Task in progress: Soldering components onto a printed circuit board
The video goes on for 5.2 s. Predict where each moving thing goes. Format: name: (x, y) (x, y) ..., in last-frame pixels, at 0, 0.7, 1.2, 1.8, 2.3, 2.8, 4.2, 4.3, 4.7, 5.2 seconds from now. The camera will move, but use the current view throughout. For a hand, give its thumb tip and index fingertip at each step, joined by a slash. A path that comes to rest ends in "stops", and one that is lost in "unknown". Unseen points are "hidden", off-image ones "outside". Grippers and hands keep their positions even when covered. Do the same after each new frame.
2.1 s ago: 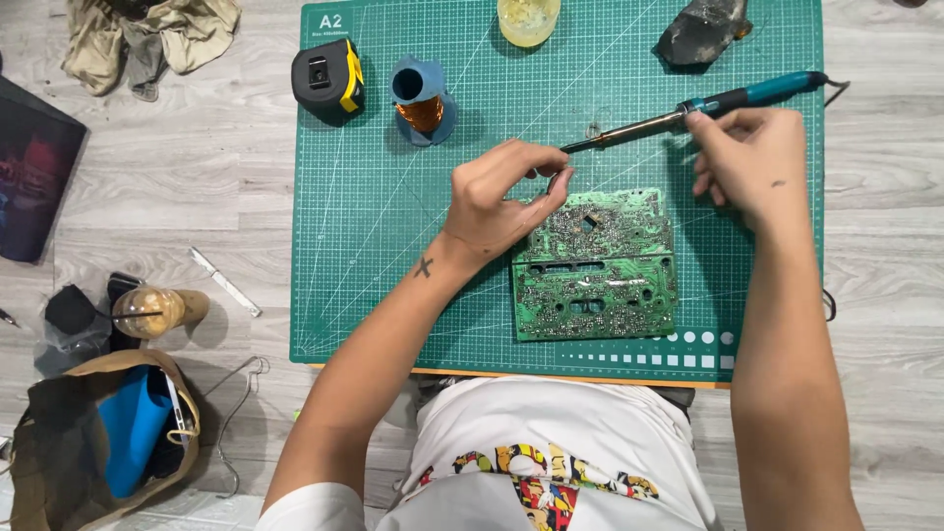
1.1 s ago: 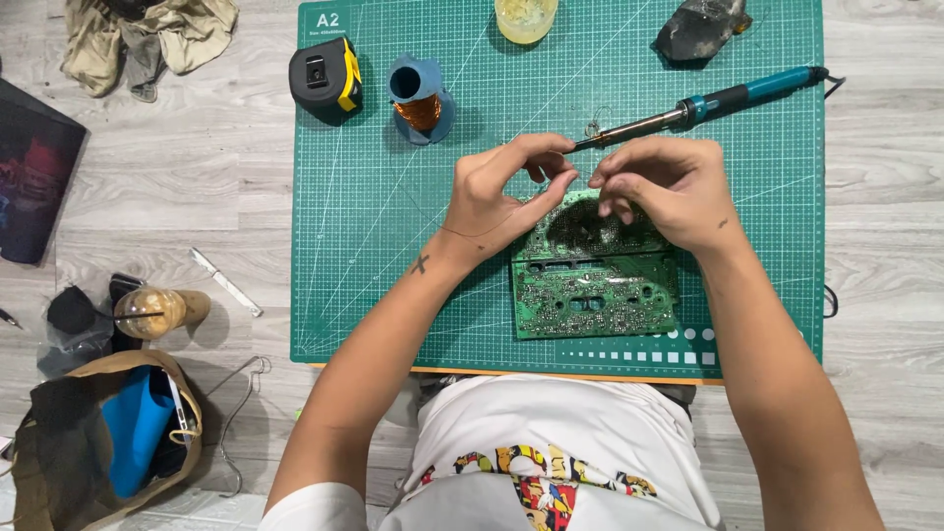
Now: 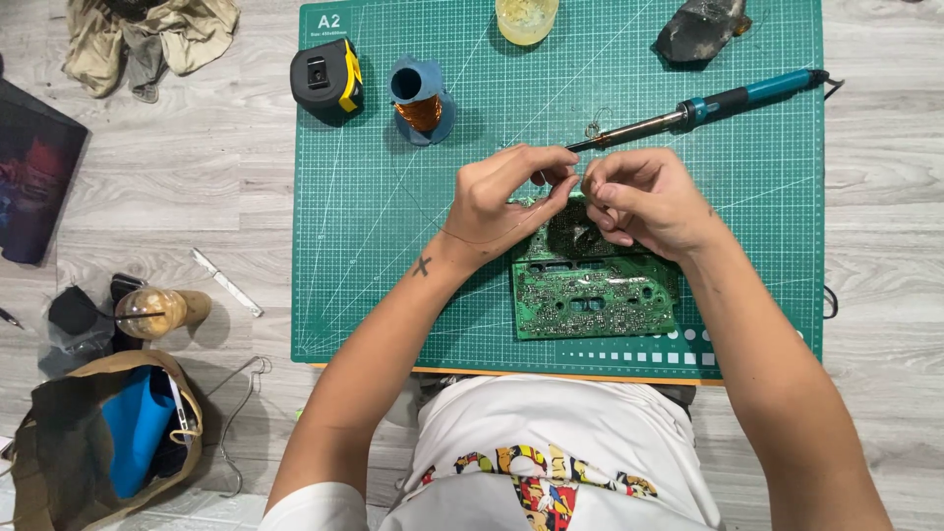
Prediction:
left hand: (567, 174)/(575, 159) (567, 174)/(575, 158) (568, 175)/(575, 155) (568, 178)/(581, 161) (569, 180)/(586, 165) (566, 174)/(578, 152) (571, 164)/(574, 143) (570, 165)/(578, 151) (570, 165)/(576, 160) (555, 158)/(559, 156)
right hand: (599, 190)/(601, 189) (602, 187)/(601, 188) (601, 192)/(601, 190) (600, 183)/(597, 188) (606, 183)/(601, 190) (614, 173)/(610, 151) (612, 165)/(613, 141) (612, 163)/(612, 141) (608, 166)/(608, 143) (588, 181)/(594, 162)

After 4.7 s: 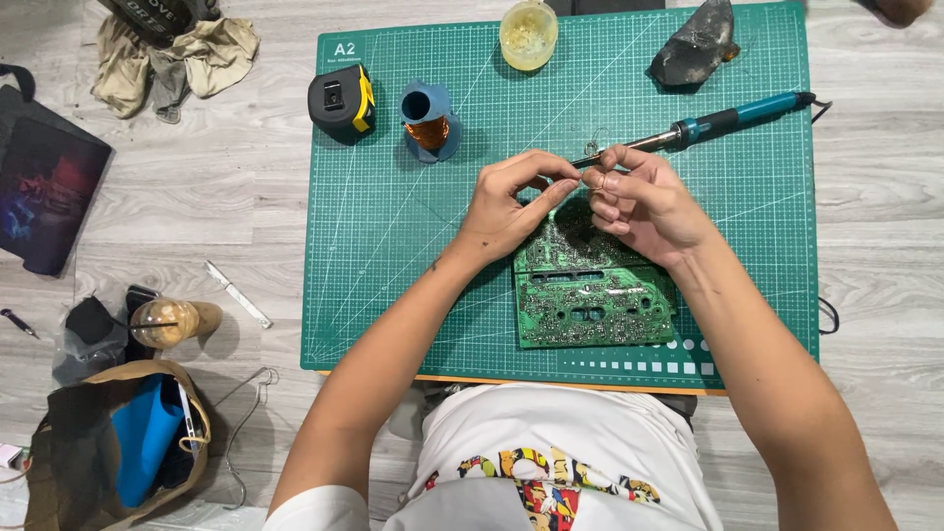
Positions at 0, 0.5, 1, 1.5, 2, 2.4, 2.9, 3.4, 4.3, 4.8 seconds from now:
thin copper wire strand: (581, 180) (576, 180) (569, 184) (568, 184) (560, 177) (553, 179) stops
left hand: (572, 179)/(577, 174) (557, 174)/(561, 172) (557, 187)/(556, 188) (553, 185)/(558, 188) (545, 177)/(547, 173) (543, 177)/(542, 174) stops
right hand: (607, 182)/(606, 163) (588, 196)/(594, 179) (585, 181)/(584, 182) (585, 180)/(580, 184) (590, 185)/(590, 181) (559, 211)/(561, 190) (552, 213)/(559, 193) (557, 207)/(560, 190) (580, 209)/(572, 193) (564, 212)/(565, 194)

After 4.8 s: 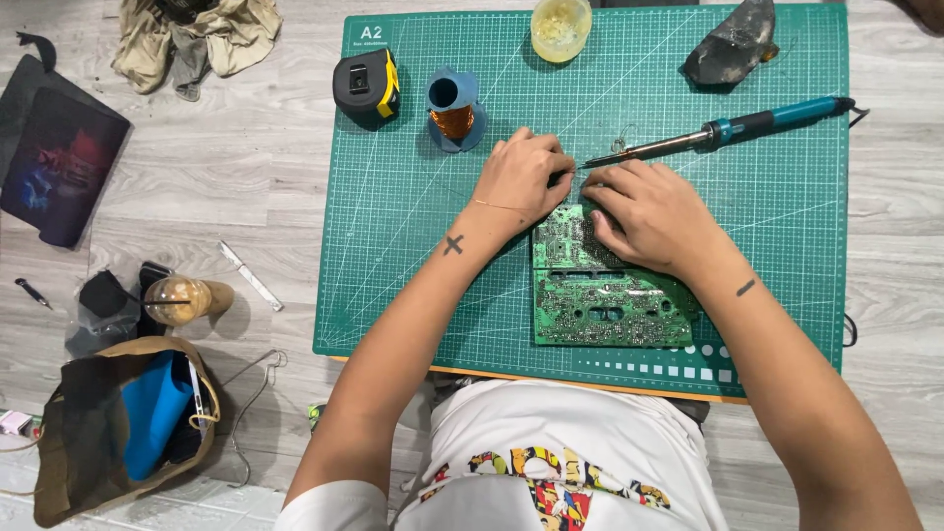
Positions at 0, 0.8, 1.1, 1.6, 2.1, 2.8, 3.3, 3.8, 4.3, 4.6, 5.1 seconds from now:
blue spool of copper wire: (454, 114) (454, 114) (454, 114) (454, 114) (454, 114) (454, 114) (454, 114) (454, 114) (454, 114) (467, 92) (459, 73)
thin copper wire strand: (578, 178) (580, 173) (582, 165) (586, 175) (591, 175) (586, 171) (585, 157) (634, 133) hidden hidden hidden
left hand: (564, 175)/(565, 174) (566, 173)/(567, 168) (565, 171)/(566, 169) (575, 177)/(580, 180) (584, 168)/(588, 156) (572, 136)/(577, 130) (522, 109)/(533, 103) (515, 104)/(535, 104) (447, 131)/(463, 35) (471, 114)/(472, 51) (443, 79)/(468, 42)
right hand: (591, 211)/(592, 193) (599, 209)/(592, 190) (624, 181)/(608, 165) (595, 180)/(593, 172) (597, 177)/(598, 176) (596, 190)/(601, 193) (638, 168)/(642, 174) (752, 127)/(768, 122) (798, 205)/(806, 198) (787, 219)/(801, 211) (776, 218)/(783, 205)

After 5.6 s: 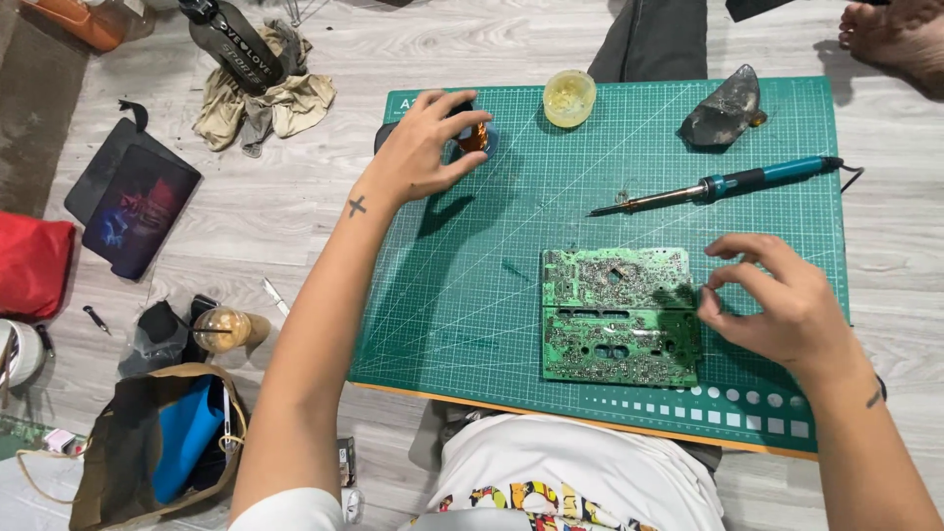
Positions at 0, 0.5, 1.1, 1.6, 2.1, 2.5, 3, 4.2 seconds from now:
blue spool of copper wire: (469, 137) (463, 153) (440, 311) (375, 143) (421, 175) (480, 301) (438, 156) (493, 191)
left hand: (483, 155)/(487, 116) (460, 157)/(473, 122) (417, 298)/(454, 281) (357, 170)/(365, 156) (429, 186)/(423, 172) (461, 313)/(460, 290) (444, 179)/(419, 158) (520, 246)/(518, 244)
right hand: (715, 287)/(719, 284) (741, 286)/(747, 278) (842, 242)/(862, 233) (648, 292)/(656, 294) (572, 317)/(586, 322) (690, 176)/(698, 157) (561, 276)/(563, 276) (564, 262)/(566, 257)

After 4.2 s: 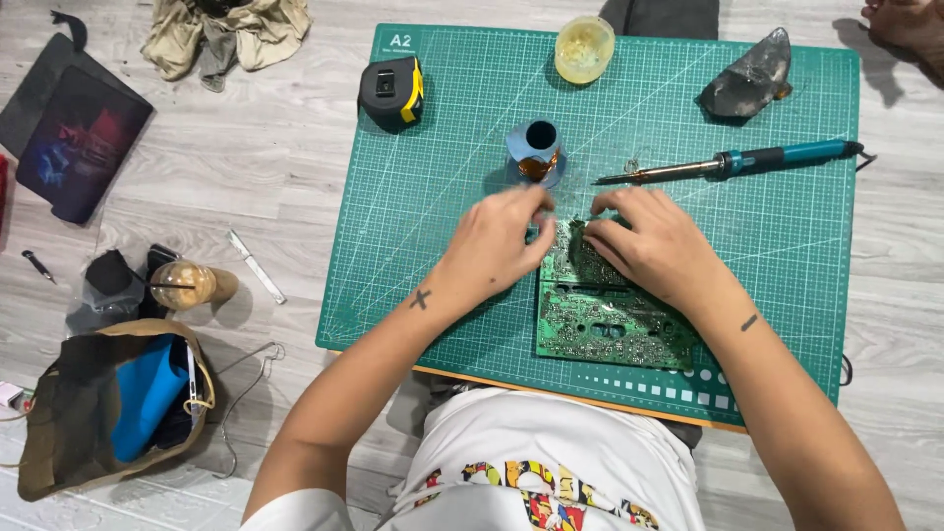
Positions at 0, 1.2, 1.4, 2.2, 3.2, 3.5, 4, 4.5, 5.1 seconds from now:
teal soldering iron: (729, 162) (729, 162) (729, 162) (729, 162) (729, 162) (746, 168) (855, 127) (931, 155) (857, 187)
blue spool of copper wire: (537, 155) (537, 155) (539, 168) (614, 127) (660, 111) stops
left hand: (552, 216)/(547, 213) (558, 246)/(576, 215) (559, 247)/(572, 231) (513, 269)/(546, 258) (575, 241)/(603, 223) (576, 242)/(605, 222) (583, 246)/(595, 227) (599, 229)/(595, 219) (590, 239)/(601, 228)
right hand: (593, 233)/(596, 228) (576, 183)/(575, 163) (535, 178)/(534, 136) (573, 150)/(662, 152) (796, 191)/(804, 146) (773, 187)/(778, 162) (861, 154)/(916, 128) outside/(931, 164) (841, 195)/(842, 187)

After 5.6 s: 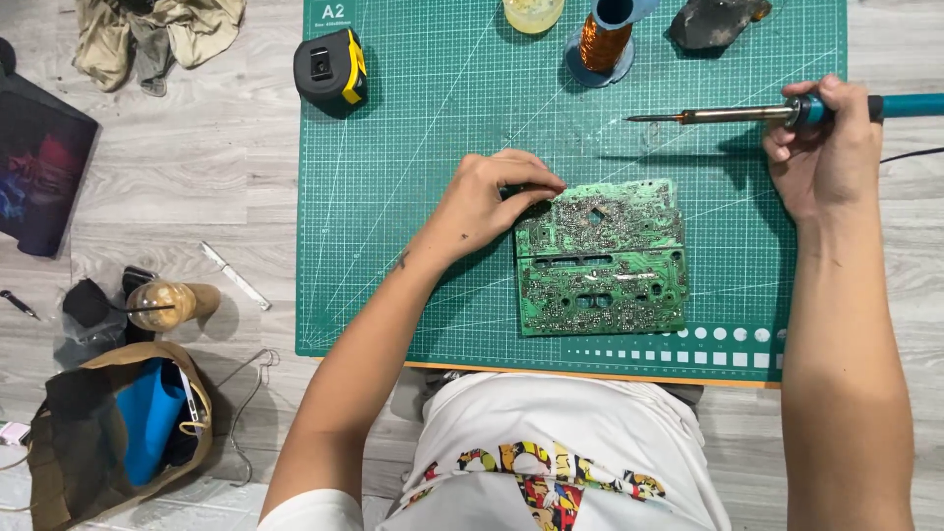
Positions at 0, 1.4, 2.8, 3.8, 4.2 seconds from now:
teal soldering iron: (802, 111) (759, 149) (782, 137) (777, 135) (769, 141)
right hand: (833, 81)/(803, 92) (768, 117)/(749, 130) (742, 105)/(718, 116) stops

